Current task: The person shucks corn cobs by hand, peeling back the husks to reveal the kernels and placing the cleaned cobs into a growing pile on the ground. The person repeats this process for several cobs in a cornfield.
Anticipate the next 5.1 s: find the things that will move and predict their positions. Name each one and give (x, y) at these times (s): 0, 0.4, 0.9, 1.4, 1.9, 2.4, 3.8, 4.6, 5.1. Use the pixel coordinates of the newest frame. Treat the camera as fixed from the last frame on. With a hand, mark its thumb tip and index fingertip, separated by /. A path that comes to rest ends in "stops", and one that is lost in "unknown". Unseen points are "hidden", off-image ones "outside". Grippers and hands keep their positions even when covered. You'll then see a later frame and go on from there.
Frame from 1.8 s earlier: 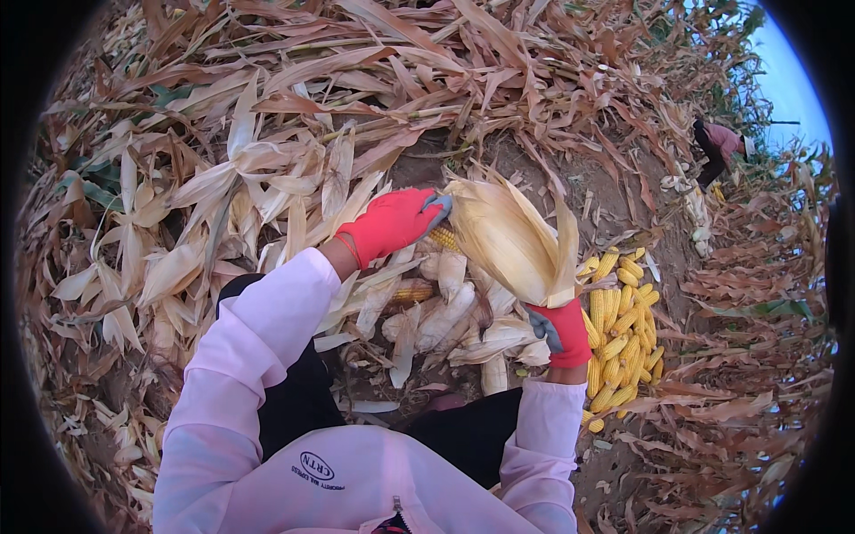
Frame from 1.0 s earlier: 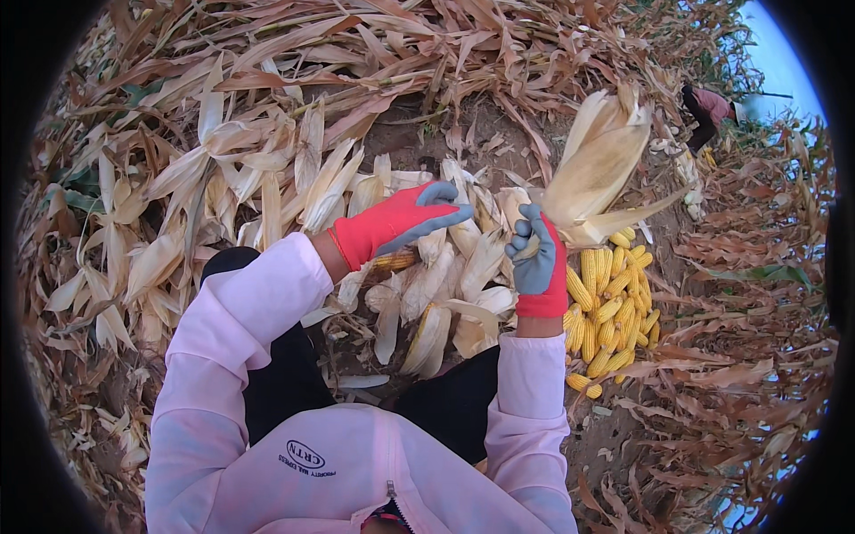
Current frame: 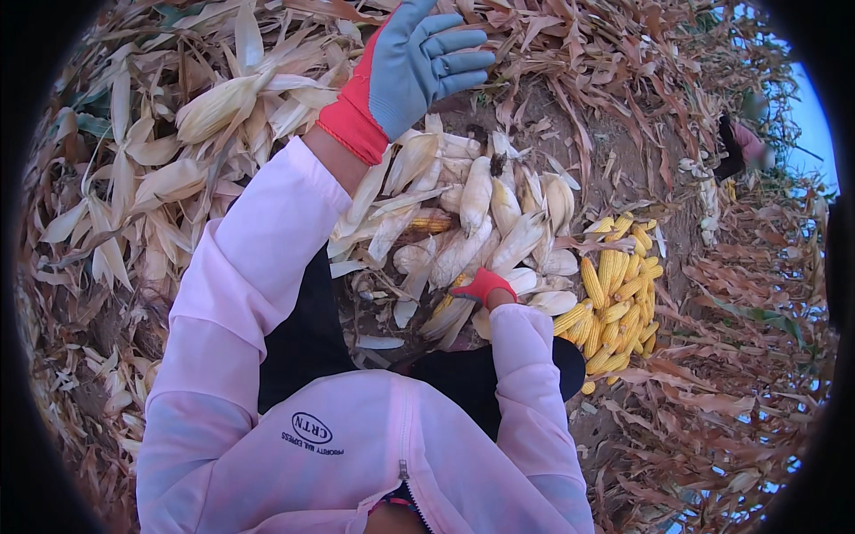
yellow corn cob with attached husk leaves: (452, 302) (470, 286) (527, 216) (532, 223) (542, 166) (536, 141) (567, 227) (568, 84) (553, 228)
left hand: outside/(460, 19) (435, 6)/(479, 28) (540, 180)/(546, 140) (527, 252)/(531, 214) (536, 170)/(530, 162) (504, 178)/(501, 107) (516, 266)/(535, 204) (528, 144)/(513, 85) (523, 270)/(530, 225)
right hand: (454, 292)/(480, 278) (484, 282)/(496, 273) (573, 243)/(581, 222) (616, 226)/(600, 207) (608, 218)/(590, 202) (603, 217)/(578, 195) (628, 219)/(600, 195) (470, 239)/(485, 202) (594, 212)/(568, 179)

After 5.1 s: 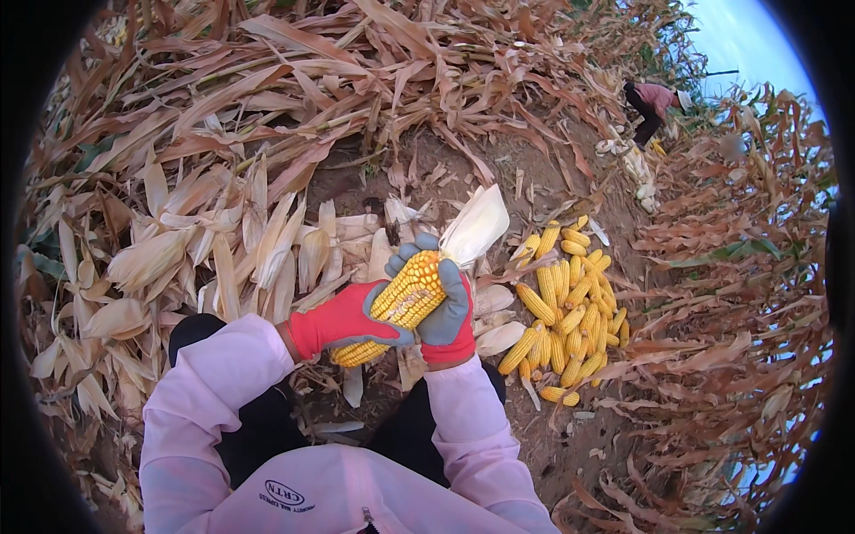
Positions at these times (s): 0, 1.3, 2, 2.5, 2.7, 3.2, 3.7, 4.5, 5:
yellow corn cob with attached husk leaves: (398, 304) (396, 301) (386, 309) (391, 315) (389, 288) (386, 265) (297, 175) (346, 274) (404, 254)
left hand: (404, 342)/(410, 293) (394, 337)/(376, 294) (404, 329)/(384, 298) (405, 343)/(408, 292) (395, 313)/(383, 269) (409, 271)/(404, 234) (302, 150)/(317, 149) (258, 126)/(281, 117) (224, 134)/(243, 137)
right hand: (453, 265)/(422, 241) (531, 246)/(517, 224) (526, 246)/(520, 226) (490, 244)/(447, 235) (498, 245)/(462, 234) (522, 249)/(508, 234) (401, 207)/(392, 200) (375, 330)/(364, 299) (406, 297)/(409, 276)

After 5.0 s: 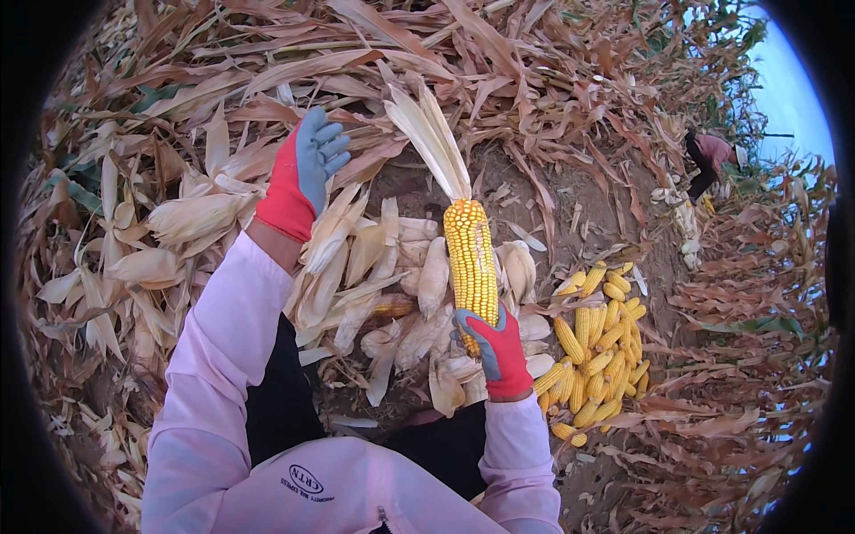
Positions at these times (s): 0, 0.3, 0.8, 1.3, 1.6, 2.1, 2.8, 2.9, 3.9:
yellow corn cob with attached husk leaves: (472, 274) (447, 265) (418, 274) (419, 295) (431, 320) (433, 325) (425, 276) (422, 269) (396, 282)
left hand: (311, 111)/(327, 118) (454, 209)/(464, 207) (461, 261)/(446, 229) (454, 303)/(449, 257) (474, 304)/(476, 281) (464, 337)/(471, 304) (451, 248)/(463, 217) (444, 233)/(454, 205) (387, 150)/(409, 169)
right hand: (465, 316)/(470, 295) (435, 317)/(444, 292) (504, 268)/(475, 259) (559, 256)/(541, 246) (573, 275)/(556, 246) (557, 272)/(525, 278) (456, 234)/(427, 226) (457, 230)/(425, 222) (392, 334)/(391, 294)

